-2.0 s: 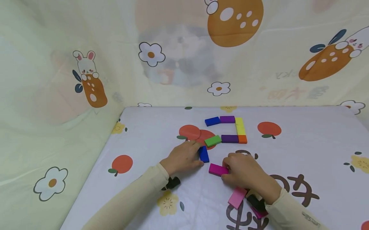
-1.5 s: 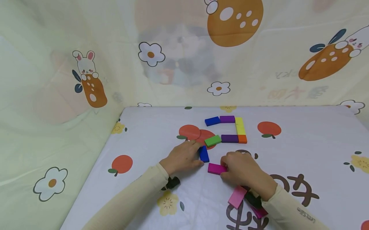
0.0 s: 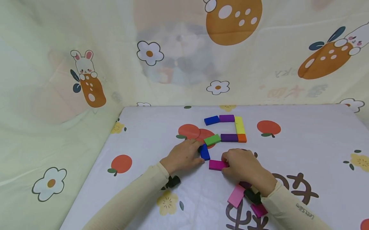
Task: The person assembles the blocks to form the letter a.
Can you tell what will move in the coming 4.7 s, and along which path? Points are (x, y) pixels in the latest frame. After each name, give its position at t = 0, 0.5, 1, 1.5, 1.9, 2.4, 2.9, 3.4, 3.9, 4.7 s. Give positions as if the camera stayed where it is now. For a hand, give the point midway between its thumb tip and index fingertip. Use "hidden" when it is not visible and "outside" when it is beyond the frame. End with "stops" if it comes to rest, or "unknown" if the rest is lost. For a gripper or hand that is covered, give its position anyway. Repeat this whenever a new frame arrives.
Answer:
left hand: (209, 152) (209, 151) (209, 151) (209, 151) (209, 151) (209, 151) (217, 160) (219, 163) (220, 163) (222, 162)
right hand: (227, 167) (226, 166) (225, 166) (226, 166) (227, 165) (227, 165) (235, 163) (243, 177) (239, 186) (239, 192)

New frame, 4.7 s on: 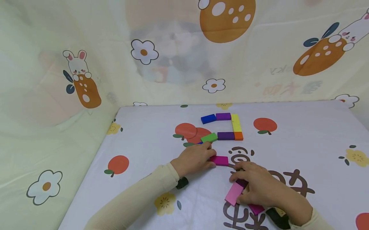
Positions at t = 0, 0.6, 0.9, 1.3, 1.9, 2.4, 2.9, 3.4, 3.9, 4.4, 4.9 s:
light pink block: (234, 194) (234, 194) (234, 194) (234, 194) (231, 190) (232, 182) (242, 154) (240, 149) stops
left hand: (219, 161) (213, 139) (214, 138) (214, 138) (215, 139) (222, 158) stops
right hand: (236, 190) (234, 189) (235, 189) (236, 190) (237, 189) (240, 183) (250, 157) (248, 152) (247, 152) (241, 150) (239, 151)

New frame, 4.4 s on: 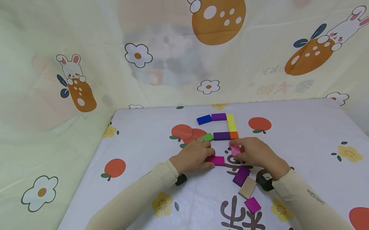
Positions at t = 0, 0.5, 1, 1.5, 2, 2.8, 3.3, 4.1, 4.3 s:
dark purple block: (241, 176) (241, 176) (241, 176) (241, 176) (241, 176) (241, 176) (240, 174) (233, 166) (231, 165)
small magenta square block: (253, 205) (253, 205) (253, 205) (253, 205) (256, 203) (257, 164) hidden hidden hidden
left hand: (219, 160) (218, 160) (220, 159) (211, 156) (213, 157) (215, 161) (213, 160) stops
right hand: (236, 150) (234, 151) (235, 150) (250, 173) (256, 202) (258, 165) (239, 174) (237, 168) (235, 166)

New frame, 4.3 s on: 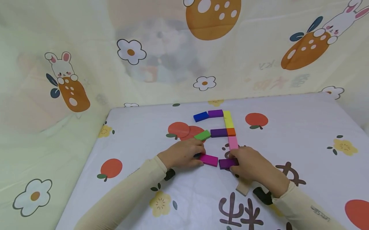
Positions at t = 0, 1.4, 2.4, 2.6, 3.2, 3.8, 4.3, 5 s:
small magenta square block: hidden (252, 160) (239, 159) (239, 159) (236, 157) stops
left hand: (209, 158) (225, 162) (223, 162) (223, 163) (226, 160) (236, 158) (230, 161) (229, 161)
right hand: (233, 163) (252, 161) (241, 160) (241, 161) (241, 158) (241, 156) (244, 158) (244, 160)

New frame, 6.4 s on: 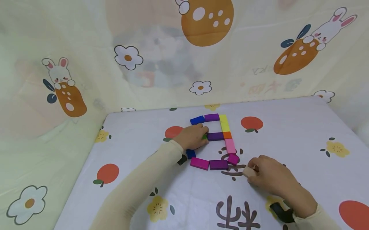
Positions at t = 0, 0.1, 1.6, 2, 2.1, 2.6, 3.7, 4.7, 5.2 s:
plain wooden block: (250, 172) (250, 170) (247, 159) stops
left hand: (214, 138) (214, 138) (214, 138) (214, 138) (213, 138) (213, 138) (220, 165) (214, 137) (214, 136)
right hand: (252, 171) (254, 169) (248, 160) stops

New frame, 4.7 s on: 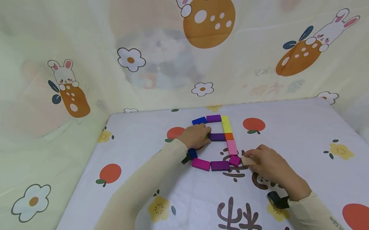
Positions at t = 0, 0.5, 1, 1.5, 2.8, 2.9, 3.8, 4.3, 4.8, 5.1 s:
plain wooden block: (248, 160) (249, 160) hidden hidden (258, 159) stops
left hand: (216, 138) (216, 138) (217, 137) (216, 137) (202, 143) (202, 142) (202, 145) (204, 146) (203, 144) (202, 140)
right hand: (250, 161) (250, 160) (240, 146) (237, 151) (225, 164) stops

